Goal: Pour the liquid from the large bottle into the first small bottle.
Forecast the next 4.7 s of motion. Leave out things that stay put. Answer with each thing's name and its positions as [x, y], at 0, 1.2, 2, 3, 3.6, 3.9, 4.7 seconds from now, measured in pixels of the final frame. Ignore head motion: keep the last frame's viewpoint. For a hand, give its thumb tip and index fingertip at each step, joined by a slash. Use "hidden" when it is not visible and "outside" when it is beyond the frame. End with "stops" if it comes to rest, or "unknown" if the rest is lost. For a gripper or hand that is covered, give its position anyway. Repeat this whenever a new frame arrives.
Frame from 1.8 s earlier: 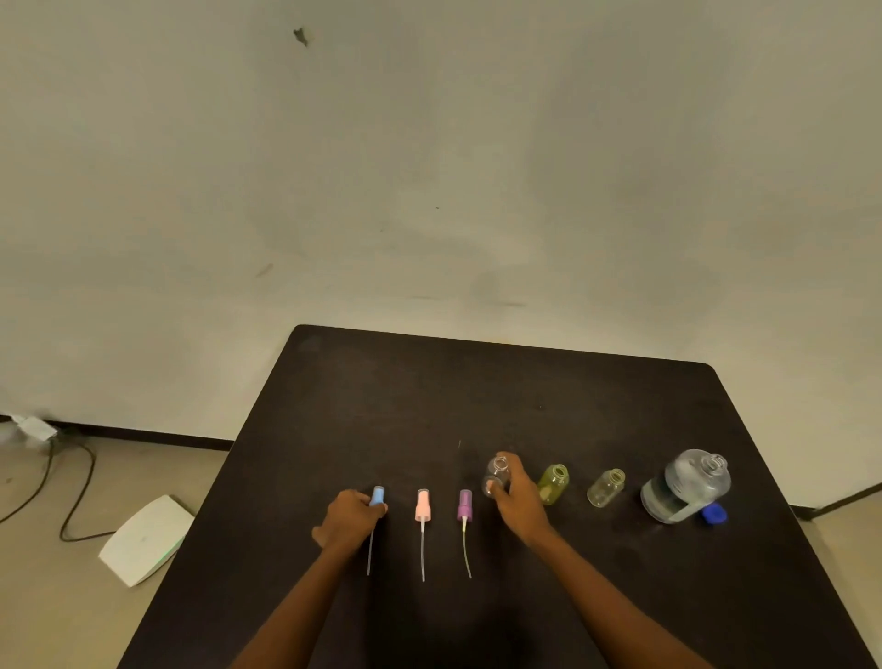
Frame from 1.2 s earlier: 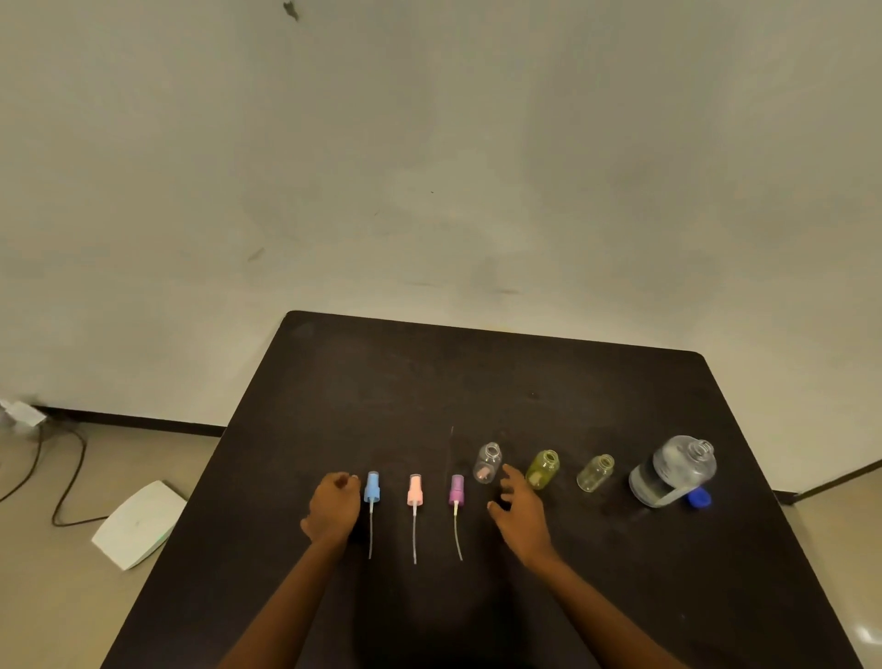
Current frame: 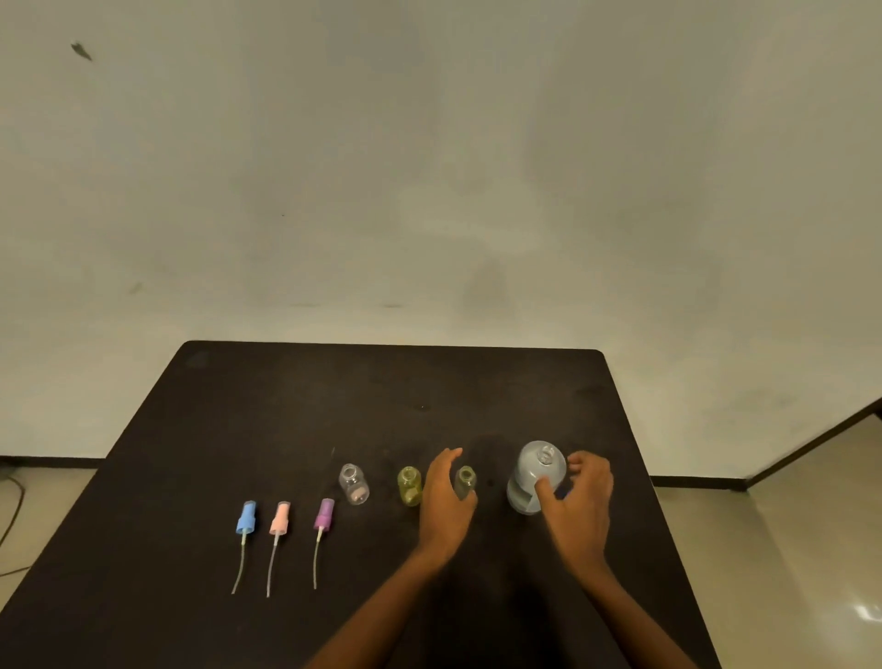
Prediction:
large clear plastic bottle: [536, 476] [589, 272] [607, 49] [594, 44] [593, 49] [595, 44] [605, 37]
small pale translucent bottle: [466, 481] [465, 262] [486, 155] [453, 162] [457, 170] [458, 168] [466, 169]
left hand: [468, 494]/[457, 449] [483, 251]/[469, 213] [507, 141]/[510, 95] [475, 146]/[487, 100] [478, 155]/[493, 112] [479, 147]/[489, 107] [492, 149]/[502, 112]
right hand: [537, 480]/[567, 458] [541, 288]/[606, 206] [576, 128]/outside [569, 116]/outside [574, 115]/outside [572, 111]/outside [591, 105]/outside

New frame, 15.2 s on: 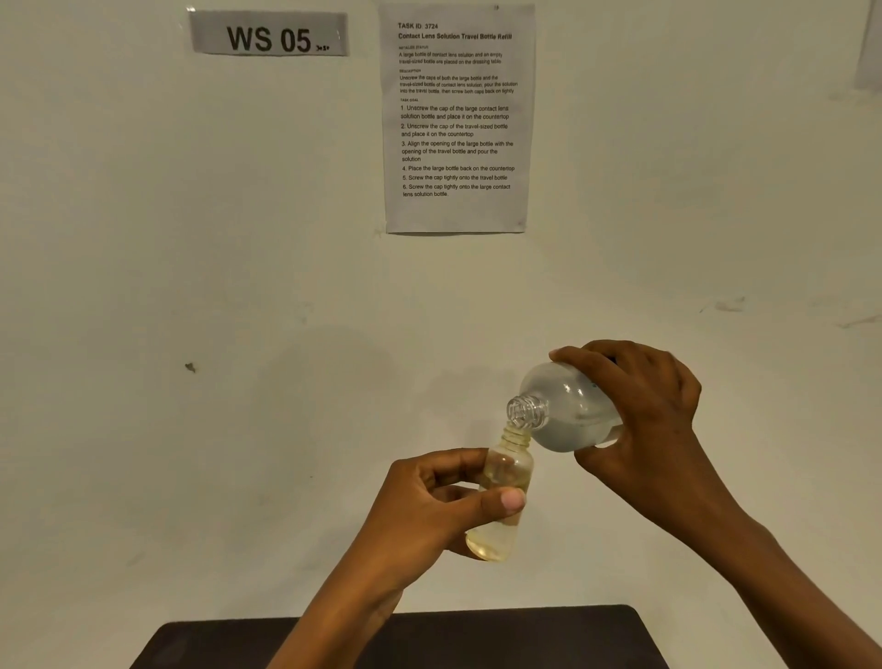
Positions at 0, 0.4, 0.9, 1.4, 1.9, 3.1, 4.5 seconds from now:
large clear plastic bottle: [571, 407] [571, 406] [573, 408] [574, 407] [575, 406] [575, 410] [563, 430]
left hand: [522, 497]/[517, 453] [521, 492]/[517, 455] [525, 496]/[519, 452] [524, 489]/[518, 453] [525, 490]/[519, 451] [525, 502]/[520, 457] [520, 509]/[514, 471]
right hand: [572, 442]/[552, 358] [574, 441]/[551, 358] [574, 442]/[554, 360] [576, 440]/[556, 359] [577, 439]/[556, 356] [578, 442]/[557, 360] [564, 466]/[549, 385]

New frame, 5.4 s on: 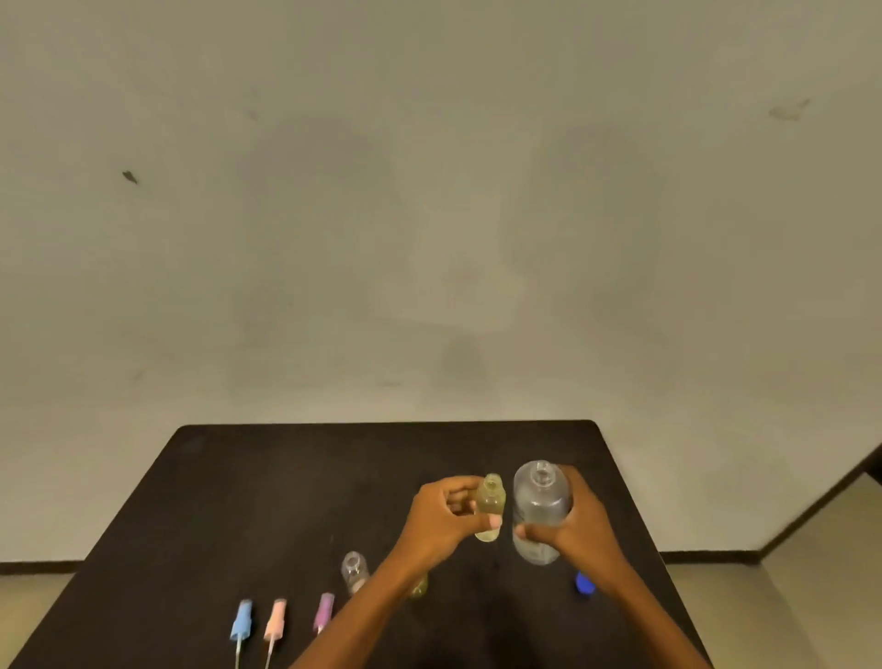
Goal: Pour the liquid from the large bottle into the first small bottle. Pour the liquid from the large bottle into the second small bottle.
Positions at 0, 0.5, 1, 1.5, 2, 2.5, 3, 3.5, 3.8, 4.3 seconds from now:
large clear plastic bottle: [540, 512] [534, 571] [538, 574] [537, 574] [536, 574] [535, 575] [551, 455] [612, 225] [601, 193] [589, 196]
small pale translucent bottle: [489, 506] [473, 579] [475, 571] [476, 571] [476, 571] [476, 571] [476, 571] hidden hidden hidden
small yellow translucent bottle: [419, 586] [419, 586] [419, 586] [419, 586] [419, 586] [423, 551] [440, 418] [475, 305] [487, 296] [493, 285]
left hand: [500, 523]/[494, 484] [486, 602]/[482, 571] [483, 587]/[481, 561] [491, 592]/[465, 525] [431, 573]/[427, 526] [433, 556]/[428, 528] [458, 404]/[454, 371] [494, 297]/[486, 255] [500, 290]/[509, 251] [510, 280]/[518, 239]
right hand: [513, 534]/[538, 473] [509, 587]/[540, 539] [514, 600]/[541, 549] [509, 599]/[542, 545] [512, 599]/[543, 544] [511, 597]/[542, 543] [518, 473]/[551, 407] [569, 289]/[609, 168] [582, 254]/[595, 127] [574, 251]/[579, 128]

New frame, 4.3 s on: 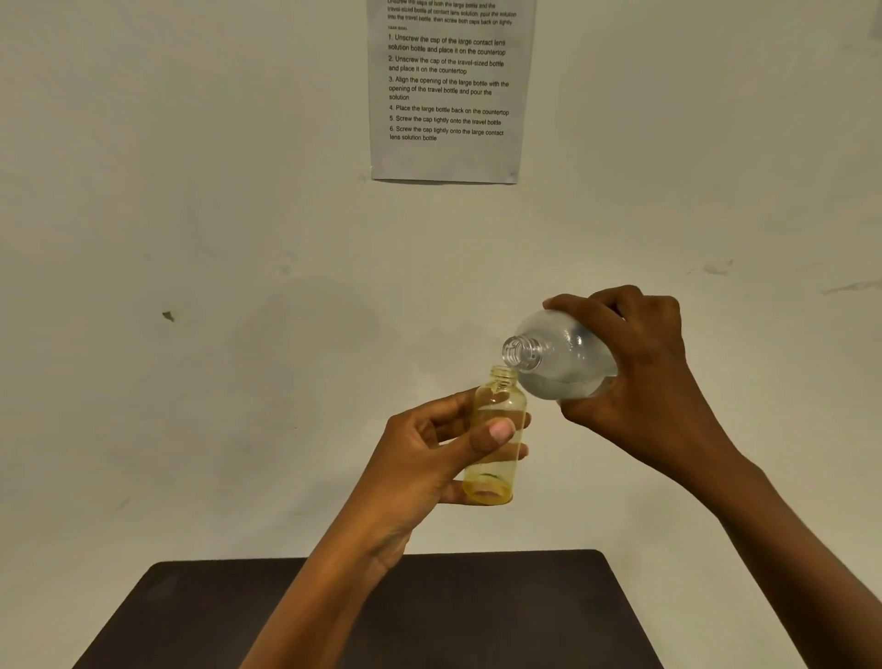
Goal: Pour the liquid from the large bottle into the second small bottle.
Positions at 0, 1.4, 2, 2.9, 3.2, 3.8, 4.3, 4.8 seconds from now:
right hand: [557, 396]/[550, 307] [567, 390]/[547, 307] stops

